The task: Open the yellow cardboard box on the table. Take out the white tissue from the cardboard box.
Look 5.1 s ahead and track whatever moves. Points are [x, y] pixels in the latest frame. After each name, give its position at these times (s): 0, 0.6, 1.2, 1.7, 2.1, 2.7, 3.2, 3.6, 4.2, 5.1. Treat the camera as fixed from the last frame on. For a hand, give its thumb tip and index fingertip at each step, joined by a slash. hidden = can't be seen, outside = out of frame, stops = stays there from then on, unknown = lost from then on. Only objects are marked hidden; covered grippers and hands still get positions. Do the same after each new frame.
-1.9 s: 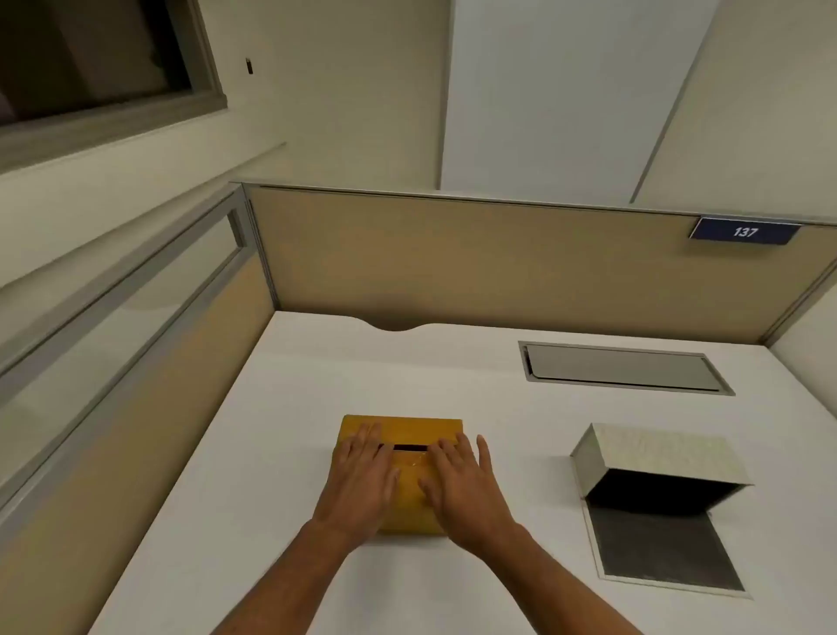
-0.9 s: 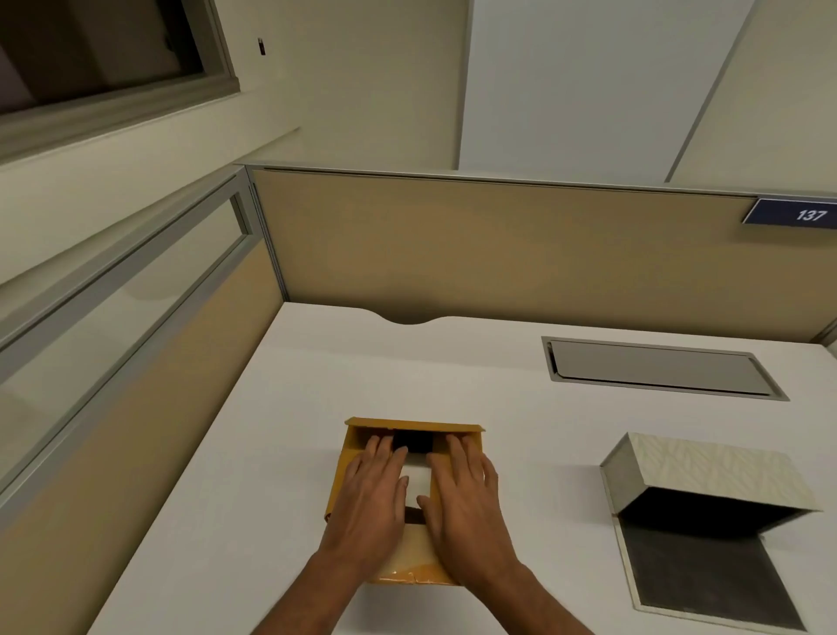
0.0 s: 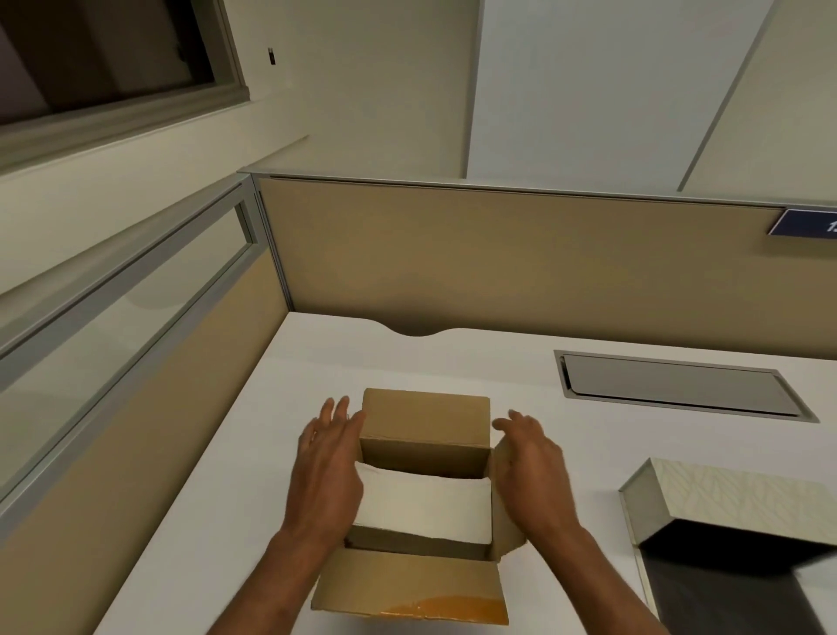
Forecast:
left hand: [353, 456]/[359, 405] [353, 495]/[336, 464] [395, 498]/[386, 462] [400, 494]/[383, 454] [398, 496]/[382, 455] [414, 507]/[379, 448] [416, 509]/[378, 446] [420, 513]/[376, 445] [421, 534]/[392, 446] [395, 518]/[391, 469]
right hand: [500, 456]/[493, 422] [495, 495]/[494, 490] [438, 499]/[439, 457] [429, 521]/[432, 479] [425, 532]/[434, 487] [422, 540]/[429, 489] [425, 537]/[434, 500] [424, 539]/[427, 496] [425, 535]/[421, 478] [439, 519]/[448, 469]

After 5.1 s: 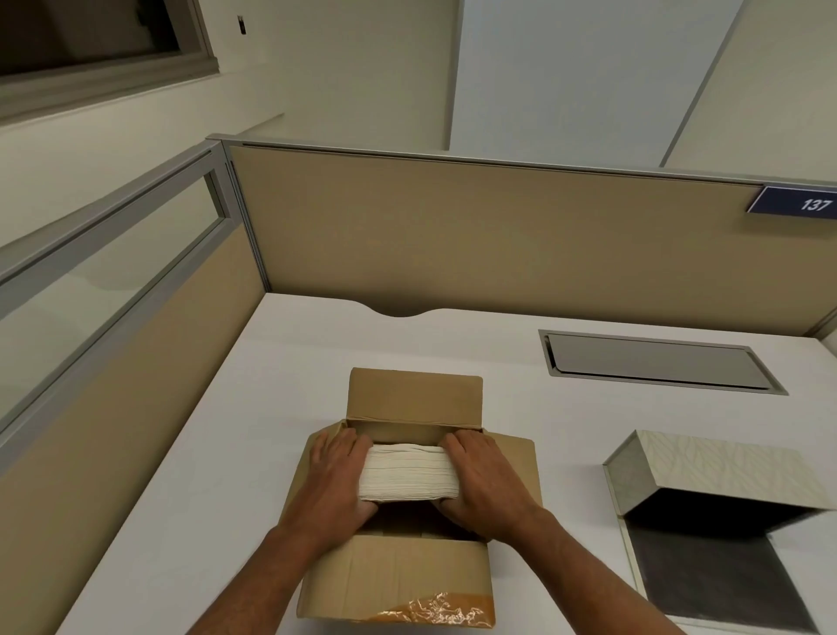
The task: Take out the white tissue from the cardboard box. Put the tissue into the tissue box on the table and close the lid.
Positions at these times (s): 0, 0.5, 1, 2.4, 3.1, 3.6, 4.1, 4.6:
stack of white tissues: [408, 471] [408, 448] [417, 426] [766, 561] [740, 551] [737, 548] [752, 549] [749, 549]
cream patterned tissue box: [713, 501] [713, 501] [713, 501] [713, 501] [713, 501] [713, 501] [713, 501] [706, 481]
left hand: [383, 498]/[378, 449] [379, 480]/[354, 402] [383, 422]/[347, 369] [698, 531]/[635, 495] [676, 524]/[629, 490] [677, 519]/[635, 489] [692, 518]/[641, 484] [684, 471]/[664, 428]
right hand: [429, 497]/[437, 446] [441, 470]/[456, 407] [451, 428]/[492, 377] [823, 561]/outside [796, 547]/[813, 539] [793, 540]/[808, 533] [817, 536]/outside [786, 477]/[789, 443]

